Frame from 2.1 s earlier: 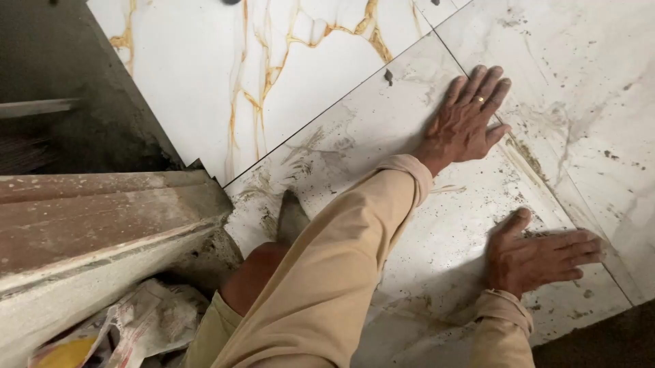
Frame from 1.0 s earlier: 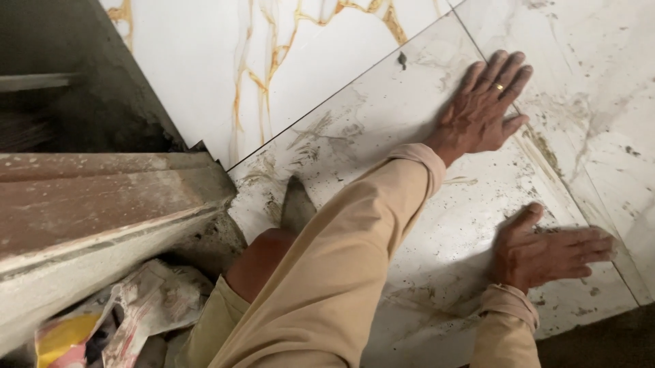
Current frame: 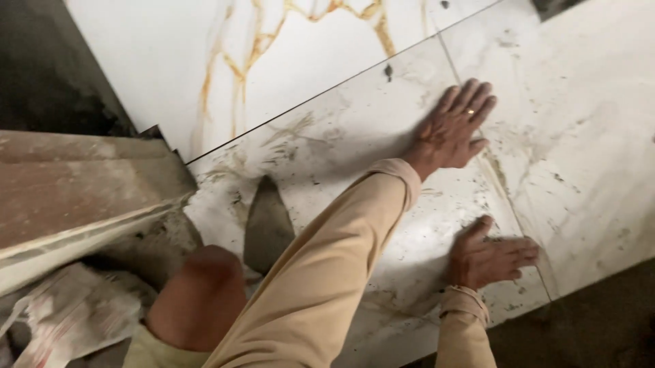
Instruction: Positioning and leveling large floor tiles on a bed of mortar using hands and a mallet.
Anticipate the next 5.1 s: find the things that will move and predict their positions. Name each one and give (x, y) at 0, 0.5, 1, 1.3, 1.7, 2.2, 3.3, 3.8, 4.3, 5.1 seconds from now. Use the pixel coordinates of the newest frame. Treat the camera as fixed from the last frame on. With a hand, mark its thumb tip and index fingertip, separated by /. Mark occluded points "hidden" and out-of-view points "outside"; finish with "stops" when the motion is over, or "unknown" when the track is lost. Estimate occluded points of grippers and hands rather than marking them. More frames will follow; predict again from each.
left hand: (492, 141)/(496, 96) (414, 140)/(424, 101) (226, 83)/(199, 54) (233, 87)/(200, 54) (240, 89)/(202, 57) (248, 98)/(210, 66) (265, 114)/(218, 71) stops

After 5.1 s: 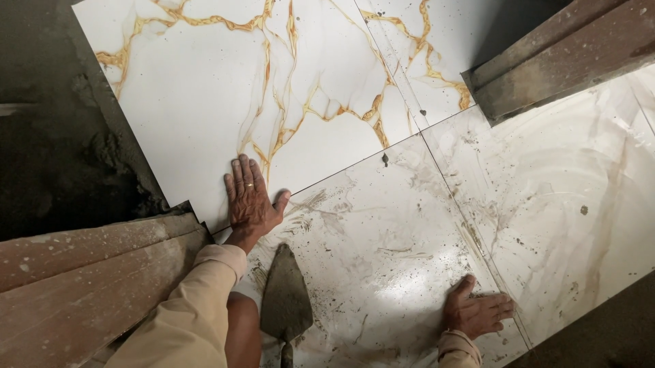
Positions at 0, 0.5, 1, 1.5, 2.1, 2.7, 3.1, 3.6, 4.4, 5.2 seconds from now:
left hand: (288, 192)/(252, 160) (288, 191)/(251, 159) (288, 192)/(254, 159) (286, 191)/(254, 158) (283, 188)/(253, 157) (284, 188)/(250, 158) (284, 188)/(252, 158) (294, 200)/(265, 160) (307, 211)/(290, 169) (310, 210)/(294, 170)

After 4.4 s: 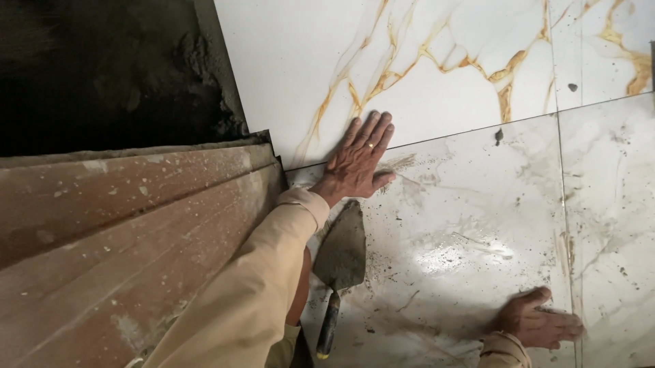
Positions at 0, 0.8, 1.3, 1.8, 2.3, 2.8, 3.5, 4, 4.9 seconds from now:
left hand: (396, 176)/(392, 125) (401, 177)/(398, 127) (400, 177)/(399, 127) (402, 177)/(401, 126) (405, 177)/(402, 125) (403, 178)/(400, 126) (403, 178)/(401, 126) (404, 177)/(409, 132) (406, 176)/(419, 142)

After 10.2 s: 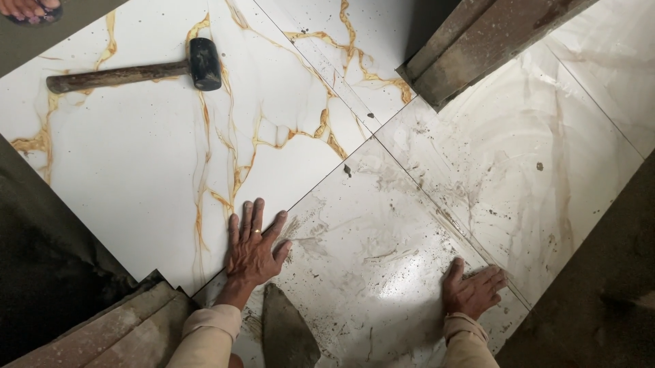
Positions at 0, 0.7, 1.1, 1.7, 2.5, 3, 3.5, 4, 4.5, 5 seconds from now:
right hand: (459, 257)/(499, 268) (457, 257)/(495, 266) (457, 256)/(496, 266) (457, 257)/(496, 266) (457, 259)/(495, 267) (436, 256)/(488, 269) (456, 261)/(490, 268) (464, 259)/(499, 268) stops

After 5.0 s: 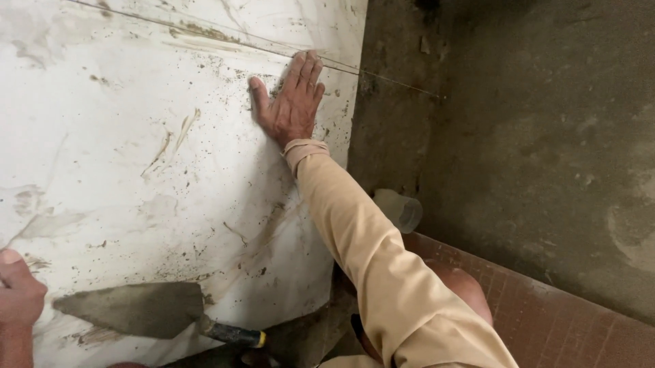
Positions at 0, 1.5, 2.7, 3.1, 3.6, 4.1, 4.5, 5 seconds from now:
left hand: (23, 256)/(21, 291) (2, 253)/outside unknown
right hand: (255, 79)/(302, 54) (245, 87)/(293, 61) (265, 80)/(315, 54) (266, 75)/(318, 47) (251, 78)/(304, 47) (264, 84)/(312, 61) (256, 82)/(305, 58) (250, 95)/(303, 67)

